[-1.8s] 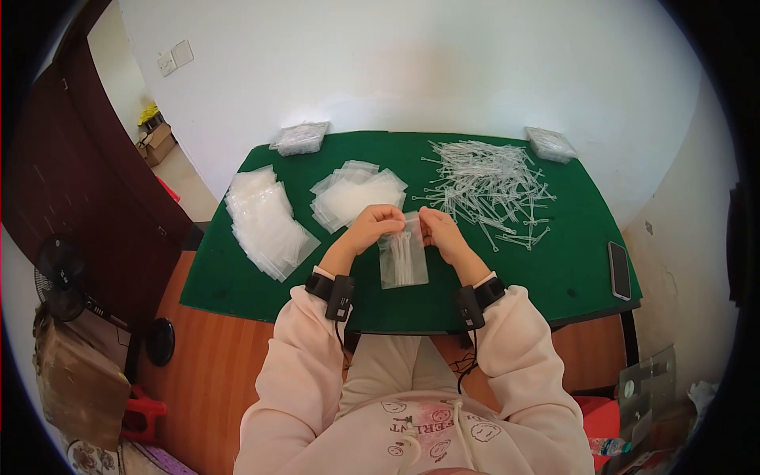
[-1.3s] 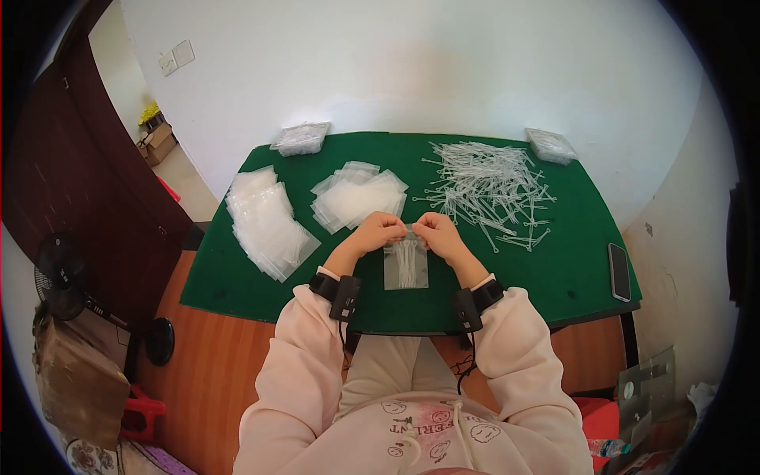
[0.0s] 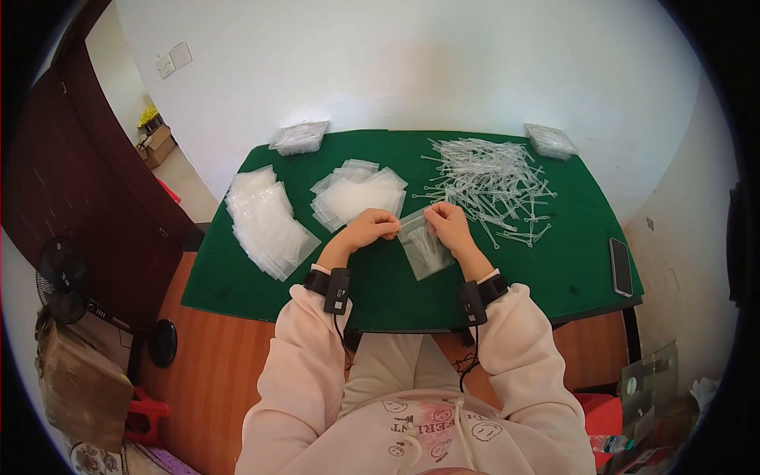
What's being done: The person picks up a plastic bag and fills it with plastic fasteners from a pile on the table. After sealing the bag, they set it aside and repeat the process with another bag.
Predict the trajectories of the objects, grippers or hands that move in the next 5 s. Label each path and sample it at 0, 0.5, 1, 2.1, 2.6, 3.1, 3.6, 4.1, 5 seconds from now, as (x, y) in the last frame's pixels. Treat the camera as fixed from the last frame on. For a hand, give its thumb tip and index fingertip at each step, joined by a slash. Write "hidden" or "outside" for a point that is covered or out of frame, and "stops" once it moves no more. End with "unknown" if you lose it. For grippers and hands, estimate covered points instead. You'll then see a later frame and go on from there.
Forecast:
clear zip bag of plastic fasteners: (425, 245) (416, 252) (429, 246) (416, 255) (409, 229) (291, 251) (282, 245) (279, 239) (279, 239)
left hand: (399, 224)/(399, 229) (406, 228)/(404, 233) (405, 233)/(404, 239) (408, 228)/(403, 238) (387, 219)/(384, 226) (278, 261)/(266, 255) (302, 253)/(267, 207) (321, 234)/(291, 186) (413, 214)/(407, 200)
right hand: (425, 213)/(425, 218) (417, 219)/(418, 224) (424, 214)/(425, 220) (411, 223)/(412, 226) (429, 206)/(430, 212) (417, 219)/(419, 226) (418, 219)/(421, 225) (413, 224)/(417, 227) (435, 203)/(450, 181)

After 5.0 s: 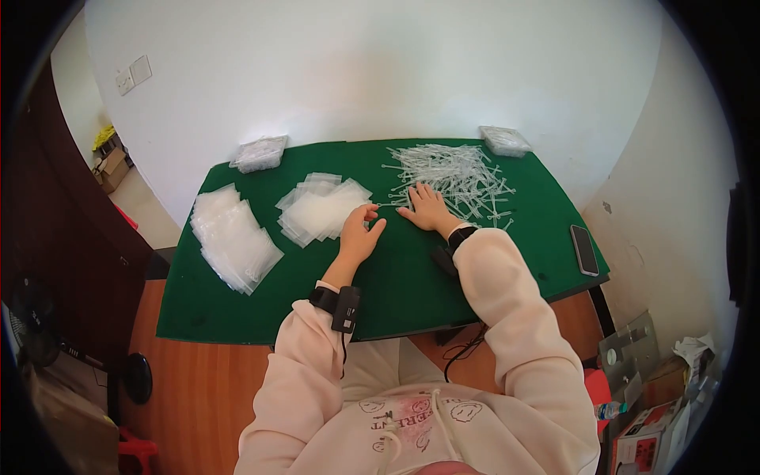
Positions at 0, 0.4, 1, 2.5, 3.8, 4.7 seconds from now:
small bunch of clear plastic fasteners: hidden (445, 220) (410, 249) (404, 246) stops
left hand: (382, 222)/(376, 209) (386, 229)/(382, 224) (398, 243)/(400, 222) (402, 252)/(388, 223) (379, 264)/(385, 256) (387, 235)/(384, 232)
right hand: (400, 210)/(412, 187) (424, 228)/(434, 203) (407, 268)/(403, 232) (402, 238)/(411, 207) (409, 231)/(403, 229) (410, 218)/(408, 220)

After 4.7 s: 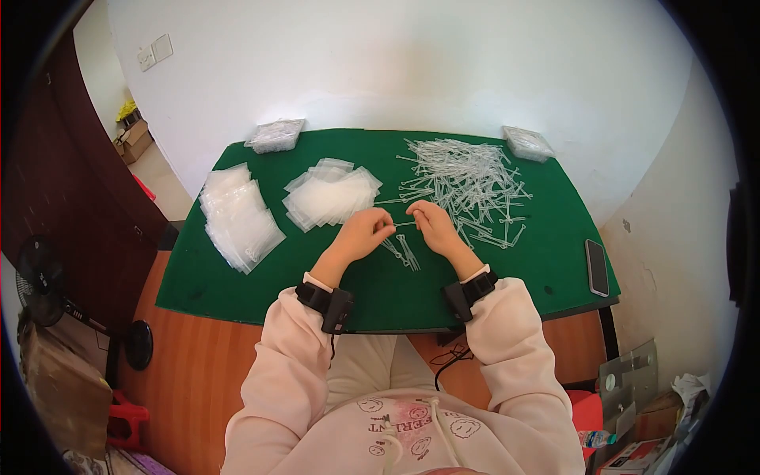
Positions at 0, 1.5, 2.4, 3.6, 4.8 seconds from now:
small bunch of clear plastic fasteners: (403, 243) (419, 231) stops
left hand: (389, 228)/(387, 225) (401, 252)/(399, 249) (395, 220)/(397, 220) (393, 220)/(390, 216) (403, 224)/(409, 224)

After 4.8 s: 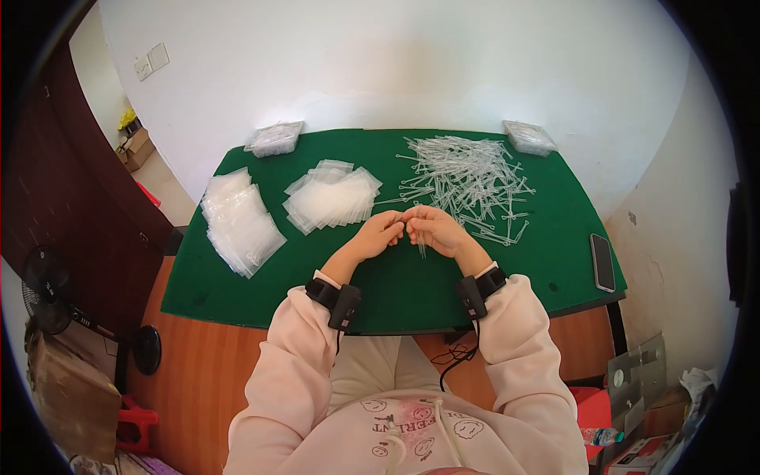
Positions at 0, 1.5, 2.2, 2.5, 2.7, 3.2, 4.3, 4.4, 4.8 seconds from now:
small bunch of clear plastic fasteners: (419, 233) (431, 219) (425, 216) (423, 219) (408, 224) (385, 227) (368, 232) (368, 233) (380, 225)
left hand: (403, 223)/(409, 223) (396, 205)/(389, 200) (383, 222)/(393, 220) (389, 211)/(393, 216) (386, 208)/(389, 219) (379, 203)/(386, 214) (359, 193)/(367, 202) (356, 192)/(365, 201) (333, 187)/(337, 195)
right hand: (411, 222)/(405, 218) (424, 215)/(430, 214) (423, 214)/(421, 213) (419, 217)/(415, 214) (408, 216)/(404, 213) (377, 218)/(374, 218) (360, 234)/(358, 220) (361, 231)/(358, 220) (375, 217)/(370, 216)

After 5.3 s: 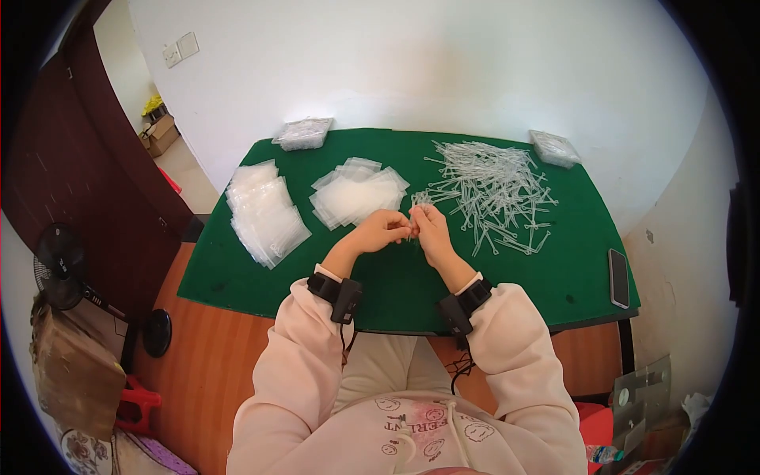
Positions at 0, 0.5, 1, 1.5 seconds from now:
small bunch of clear plastic fasteners: (418, 215) (427, 216) (430, 224) (426, 228)
left hand: (409, 233)/(408, 236) (383, 206)/(379, 202) (352, 214)/(347, 207) (346, 214)/(344, 208)

